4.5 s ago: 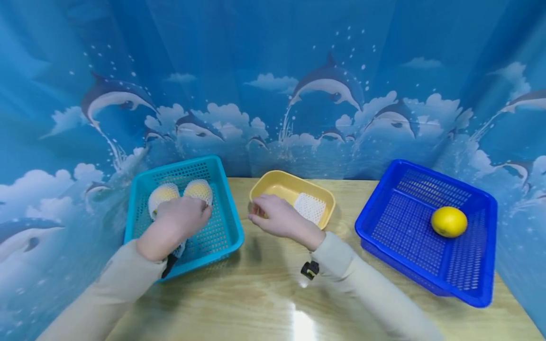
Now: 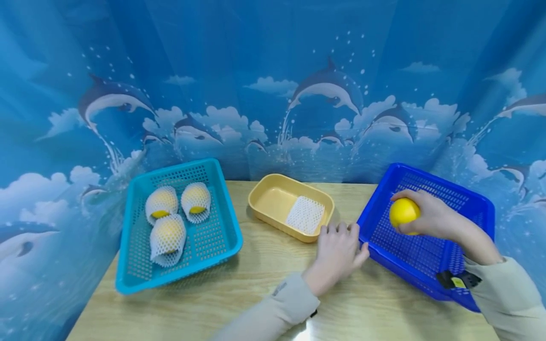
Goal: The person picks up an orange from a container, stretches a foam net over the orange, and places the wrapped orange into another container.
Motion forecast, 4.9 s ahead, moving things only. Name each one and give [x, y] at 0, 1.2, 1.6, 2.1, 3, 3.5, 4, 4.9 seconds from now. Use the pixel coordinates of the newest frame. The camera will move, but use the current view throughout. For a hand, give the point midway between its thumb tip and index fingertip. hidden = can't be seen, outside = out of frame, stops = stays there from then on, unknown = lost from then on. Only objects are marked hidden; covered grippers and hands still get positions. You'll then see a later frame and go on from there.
orange: [406, 215] [333, 267] [313, 279] [307, 281] [305, 280] stops
left hand: [359, 237] [313, 259] [305, 267] [300, 267] [309, 282] stops
right hand: [392, 215] [323, 267] [304, 277] [300, 277] [302, 268] [306, 264] [311, 256] [311, 214]

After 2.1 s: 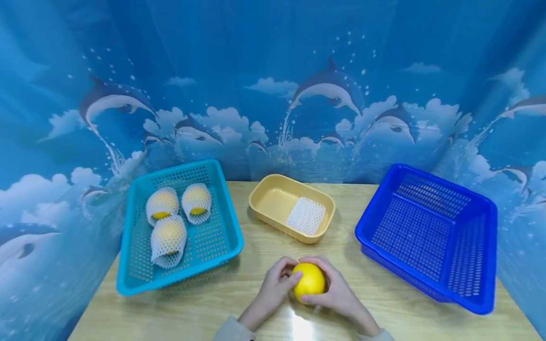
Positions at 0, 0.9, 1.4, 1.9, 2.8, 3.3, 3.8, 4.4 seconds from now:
white foam net sleeve: [306, 216] [306, 216] [306, 216] [306, 216] [306, 216] [300, 215] [299, 213] [296, 200]
left hand: [301, 269] [310, 283] stops
right hand: [300, 278] [303, 270] [307, 265] [312, 257] [312, 215] [306, 219] [305, 219] [307, 201]

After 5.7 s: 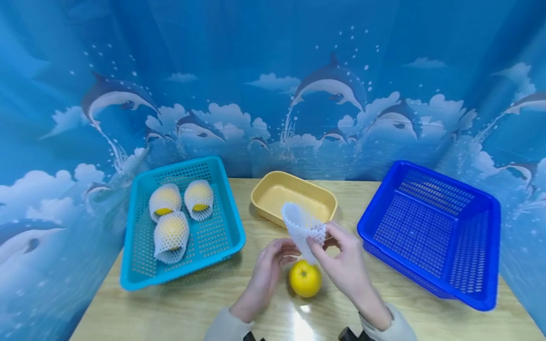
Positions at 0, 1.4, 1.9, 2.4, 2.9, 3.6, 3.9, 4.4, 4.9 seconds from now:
white foam net sleeve: [304, 230] [294, 283] [304, 282] [306, 267] [304, 273] [305, 279] stops
left hand: [289, 244] [292, 261] [288, 261] [277, 245] [279, 255] [284, 261] [285, 263] [303, 269] [313, 276]
right hand: [309, 238] [313, 259] [321, 258] [323, 247] [321, 256] [318, 263] [318, 267] [317, 268] [316, 263]

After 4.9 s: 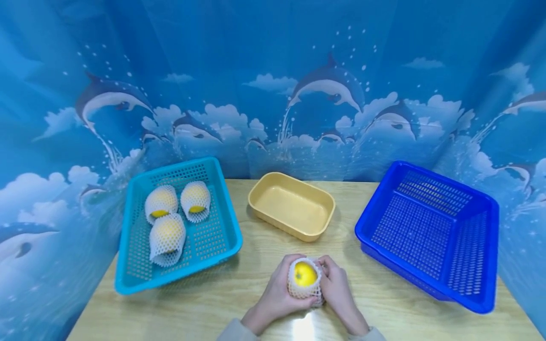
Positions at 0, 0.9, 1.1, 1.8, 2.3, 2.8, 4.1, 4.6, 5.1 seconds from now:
orange: [305, 278] [297, 275] [299, 273] [298, 270] [297, 271] [298, 270] [300, 265] [304, 264] [307, 263]
white foam net sleeve: [305, 280] [297, 276] [299, 275] [298, 273] [298, 272] [299, 271] [300, 266] [305, 266] [307, 264]
left hand: [311, 278] [300, 276] [301, 277] [301, 272] [302, 273] [301, 272] [291, 258] [294, 260] [293, 256]
right hand: [314, 265] [305, 263] [307, 262] [308, 260] [311, 259] [311, 259] [318, 259] stops

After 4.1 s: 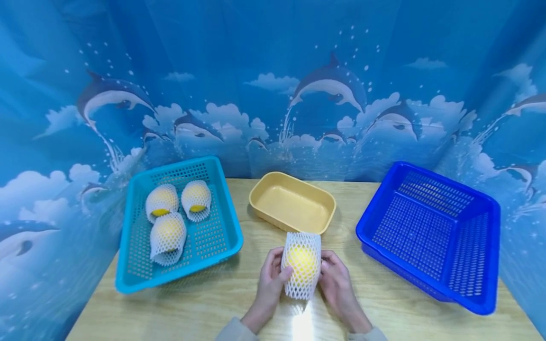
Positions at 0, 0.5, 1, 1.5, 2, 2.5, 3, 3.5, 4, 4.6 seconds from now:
orange: [301, 265] [306, 265] [308, 263] [301, 264] [284, 268] [254, 259] [210, 241] [188, 213] [196, 220] [203, 229]
white foam net sleeve: [301, 266] [306, 267] [308, 264] [301, 266] [284, 270] [254, 260] [210, 242] [188, 214] [196, 222] [203, 231]
left hand: [291, 258] [295, 260] [294, 256] [295, 258] [285, 259] [252, 245] [210, 231] [182, 201] [192, 203] [200, 215]
right hand: [319, 259] [320, 259] [322, 256] [315, 259] [305, 256] [283, 236] [252, 222] [238, 221] stops

